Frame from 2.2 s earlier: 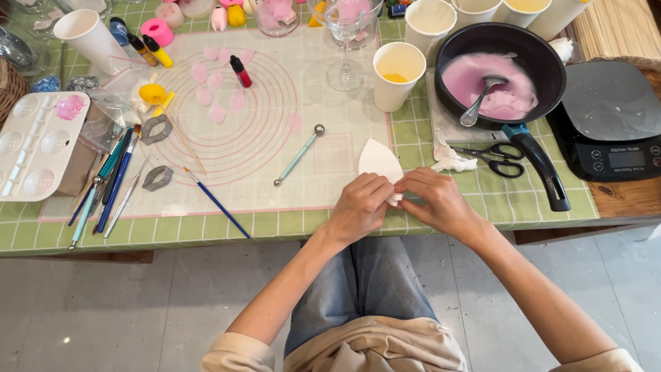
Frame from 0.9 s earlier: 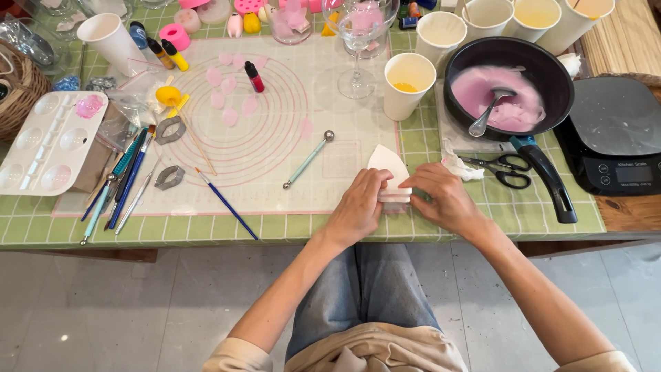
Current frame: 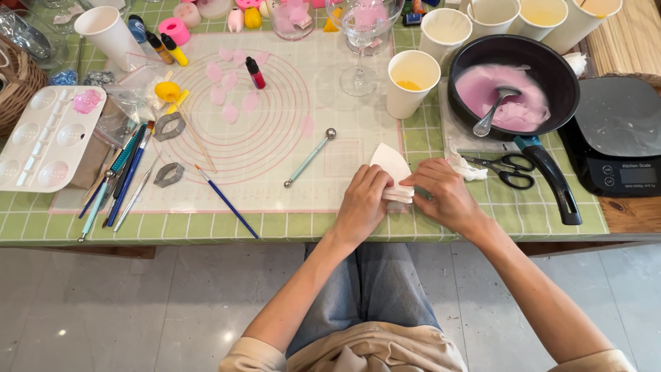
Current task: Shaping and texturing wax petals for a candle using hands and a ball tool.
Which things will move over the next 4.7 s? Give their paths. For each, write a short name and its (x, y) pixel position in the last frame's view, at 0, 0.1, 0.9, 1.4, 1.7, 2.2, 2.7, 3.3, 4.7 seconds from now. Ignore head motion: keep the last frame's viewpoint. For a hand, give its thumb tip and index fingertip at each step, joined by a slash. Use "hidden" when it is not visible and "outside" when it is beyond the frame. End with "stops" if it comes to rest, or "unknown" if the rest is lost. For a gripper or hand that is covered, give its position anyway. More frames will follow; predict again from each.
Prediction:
left hand: (392, 199)/(388, 185) (393, 197)/(388, 189) (386, 194)/(388, 179) (385, 192)/(387, 173) (386, 194)/(390, 177) (382, 193)/(383, 178) (377, 186)/(381, 181) (384, 187)/(386, 186) (405, 199)/(393, 193)
right hand: (414, 195)/(403, 182) (413, 195)/(403, 182) (412, 188)/(402, 175) (411, 186)/(399, 171) (409, 187)/(397, 172) (412, 185)/(395, 171) (411, 188)/(403, 177) stops

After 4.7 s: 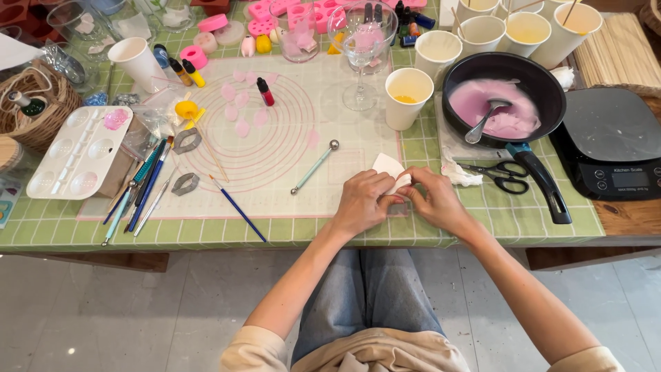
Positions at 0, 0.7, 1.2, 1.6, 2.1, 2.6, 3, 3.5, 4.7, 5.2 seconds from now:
white leaf-shaped veiner mold, top half: (391, 176) (396, 182) (388, 161) (378, 133) (375, 147) stops
white leaf-shaped veiner mold, bottom half: (397, 191) (393, 189) (391, 187) (393, 183) (399, 190) (381, 182) stops
pink wax petal: hidden hidden (393, 197) (393, 197) (396, 201) (404, 195) (405, 191) (404, 190) (408, 194) (407, 197)
teal ball tool with steel ends: (314, 168) (314, 168) (314, 168) (314, 168) (314, 168) (314, 168) (314, 168) (320, 161) (375, 189) (374, 197)
left hand: (401, 198)/(389, 193) (395, 209)/(386, 193) (378, 164)/(382, 161) (379, 144)/(379, 141) (391, 183)/(397, 172) (402, 180)/(405, 164) (334, 165)/(323, 158) (321, 159)/(318, 158) (375, 195)/(372, 199) (376, 201)/(365, 204)
right hand: (403, 190)/(402, 181) (420, 200)/(406, 216) (411, 212)/(403, 213) (409, 218)/(402, 210) (409, 217)/(404, 211) (461, 155)/(390, 160) (447, 153)/(384, 146) (441, 153)/(386, 148) (444, 158)/(392, 154) (443, 156)/(391, 155)

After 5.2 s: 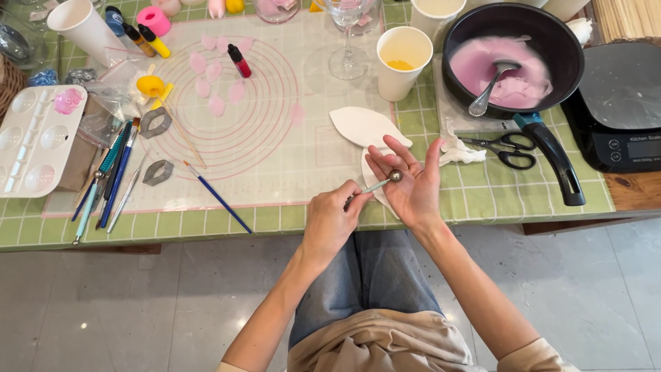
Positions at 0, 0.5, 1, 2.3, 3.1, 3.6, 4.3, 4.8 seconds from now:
pink wax petal: (404, 185) (404, 181) (405, 181) (396, 185) (366, 184) stops
teal ball tool with steel ends: (367, 191) (376, 199) (374, 188) (317, 172) stops
left hand: (370, 194)/(358, 198) (384, 202)/(369, 198) (379, 188)/(363, 202) (371, 182)/(362, 172) (358, 184)/(363, 175) (354, 177)/(361, 169) (356, 184)/(361, 177) (354, 181)/(360, 170)
right hand: (444, 140)/(386, 140) (446, 140)/(385, 136) (442, 144)/(390, 142) (412, 150)/(379, 133) (376, 181)/(362, 190) (374, 182)/(357, 184) (372, 188)/(356, 190) (374, 186)/(362, 171)

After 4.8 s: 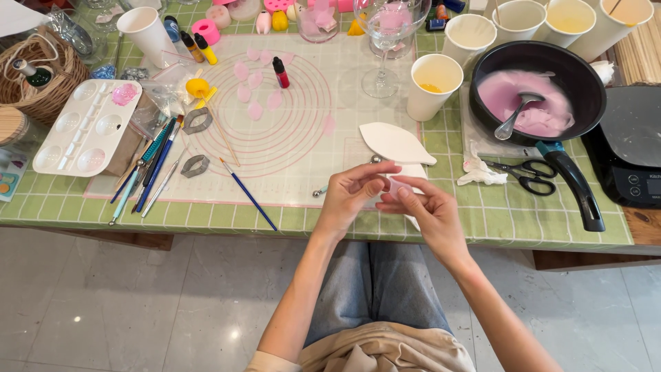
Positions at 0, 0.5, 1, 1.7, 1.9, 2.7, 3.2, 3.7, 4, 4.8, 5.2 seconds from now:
pink wax petal: (396, 188) (400, 179) (405, 179) (393, 184) (328, 149) (264, 77) stops
pink wax petal: (328, 125) (328, 125) (328, 125) (328, 125) (328, 125) (328, 125) (328, 125) (328, 125) (326, 121) (367, 152) (387, 173)
left hand: (386, 185)/(392, 176) (396, 185)/(393, 181) (400, 184)/(395, 179) (380, 181)/(378, 179) (322, 151)/(321, 152) (259, 77)/(256, 78) (254, 72)/(253, 72) (318, 116)/(323, 110) (319, 113)/(321, 111) (364, 140)/(365, 135) (409, 189)/(412, 182)
right hand: (404, 192)/(392, 178) (406, 190)/(407, 177) (410, 187)/(407, 178) (405, 182)/(401, 171) (408, 178)/(404, 164) (417, 172)/(415, 159) (418, 170)/(415, 159) (416, 172)/(412, 161) (416, 174)/(413, 164) (428, 165)/(422, 157) (452, 171)/(446, 161)

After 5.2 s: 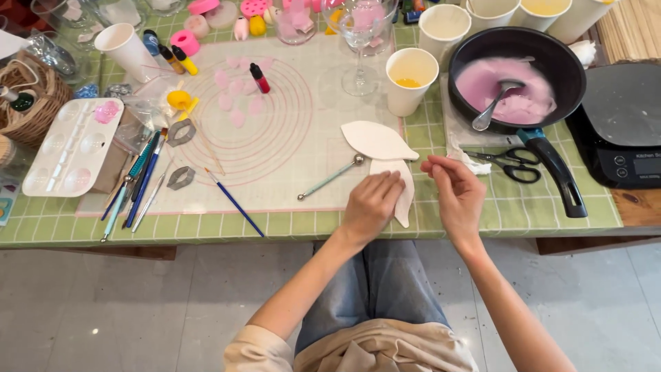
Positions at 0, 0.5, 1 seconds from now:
pink wax petal: (371, 174) (400, 200) (398, 196)
left hand: (396, 188)/(398, 182) (406, 214)/(404, 201) (399, 224)/(400, 205)
right hand: (437, 168)/(431, 158) (411, 159)/(413, 137) (406, 140)/(406, 128)

